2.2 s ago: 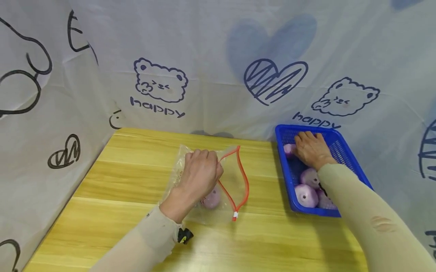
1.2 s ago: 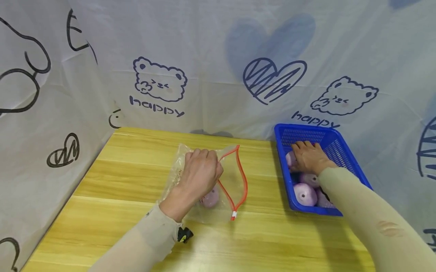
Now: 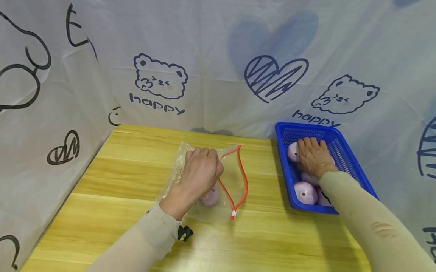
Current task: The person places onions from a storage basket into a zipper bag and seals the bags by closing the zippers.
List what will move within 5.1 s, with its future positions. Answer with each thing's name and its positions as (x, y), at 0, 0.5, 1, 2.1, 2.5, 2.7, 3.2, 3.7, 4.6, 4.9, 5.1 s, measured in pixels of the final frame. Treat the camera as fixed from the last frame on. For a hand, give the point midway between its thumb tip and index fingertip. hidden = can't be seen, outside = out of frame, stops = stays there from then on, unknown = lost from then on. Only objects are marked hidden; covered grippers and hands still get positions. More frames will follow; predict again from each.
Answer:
clear zipper bag with red zip: (208, 182) (208, 182) (208, 181) (208, 179) (209, 179) (209, 179) (210, 177) (210, 173) (213, 178) stops
pale purple onion: (294, 152) (296, 144) (298, 138) (283, 134) (258, 155) (244, 167) (234, 163) hidden hidden hidden hidden
left hand: (213, 163) (215, 163) (215, 162) (214, 160) (215, 159) (215, 159) (220, 161) (222, 156) (212, 159) stops
right hand: (295, 153) (296, 146) (299, 140) (284, 135) (260, 155) (246, 165) (235, 163) (230, 161) (239, 172) (239, 175) (240, 178)

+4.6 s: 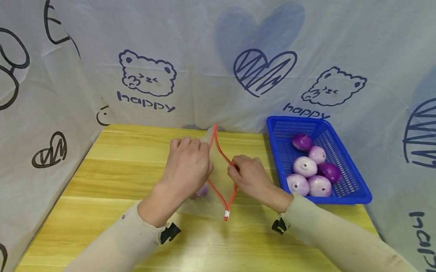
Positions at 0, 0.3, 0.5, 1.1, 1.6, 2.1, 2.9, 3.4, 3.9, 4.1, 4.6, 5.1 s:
white and purple onion: (305, 167) (305, 167) (305, 167) (305, 167) (305, 167) (305, 167) (305, 167) (305, 167) (305, 167) (305, 167) (297, 164) (295, 160)
right hand: (231, 168) (231, 171) (233, 174) (237, 172) (238, 173) (247, 166) (291, 149) (306, 153) (301, 157) (299, 158) (295, 157) (294, 156)

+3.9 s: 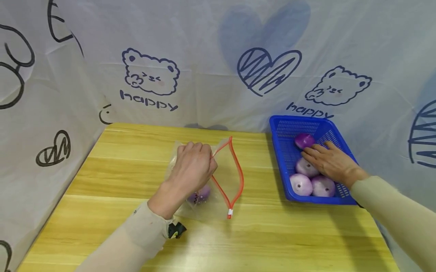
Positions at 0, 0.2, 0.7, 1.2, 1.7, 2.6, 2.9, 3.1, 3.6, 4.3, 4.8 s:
white and purple onion: (307, 168) (307, 168) (302, 164) (300, 160) (300, 160) (298, 146) (297, 142) (295, 140) (297, 133) (295, 128) (287, 125)
right hand: (305, 157) (303, 158) (298, 157) (297, 156) (298, 153) (301, 145) (299, 141) (297, 140) (299, 136) (296, 129) (289, 126)

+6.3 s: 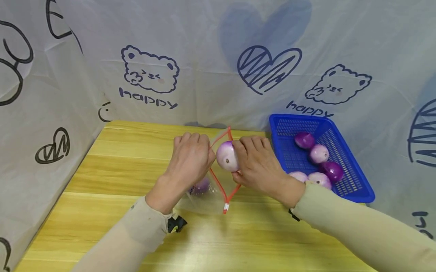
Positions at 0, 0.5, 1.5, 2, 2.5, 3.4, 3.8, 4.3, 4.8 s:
clear zipper bag with red zip: (204, 172) (206, 170) (208, 171) (209, 176) stops
white and purple onion: (228, 156) (221, 156) (211, 167) (212, 170) stops
right hand: (232, 154) (226, 153) (239, 155) (238, 158) (240, 158) (288, 156) (296, 159) (296, 174) (293, 174)

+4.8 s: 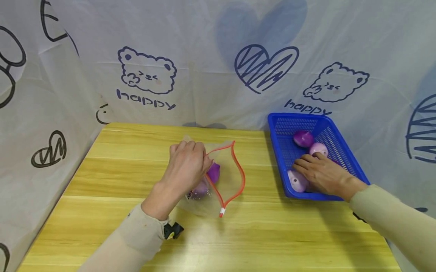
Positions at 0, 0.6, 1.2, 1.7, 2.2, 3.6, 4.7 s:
pale pink and purple onion: (298, 181) (296, 177) (294, 169) (295, 160) (297, 150) (292, 127) (269, 135)
right hand: (292, 173) (292, 173) (293, 166) (296, 160) (298, 150) (293, 128) (269, 136)

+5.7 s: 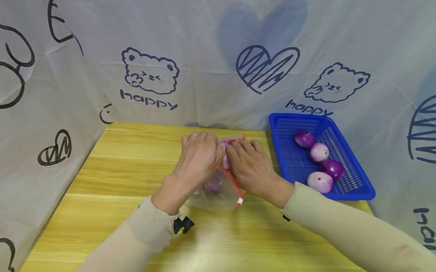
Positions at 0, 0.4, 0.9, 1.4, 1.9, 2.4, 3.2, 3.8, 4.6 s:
pale pink and purple onion: (225, 155) (225, 153) (214, 151) (216, 145) hidden hidden hidden hidden hidden
left hand: (214, 148) (214, 146) (203, 141) (210, 147) (201, 147) (203, 146) (202, 147) stops
right hand: (226, 154) (227, 151) (243, 158) (238, 155) (238, 154) (240, 156) (244, 152) (274, 147) (303, 153)

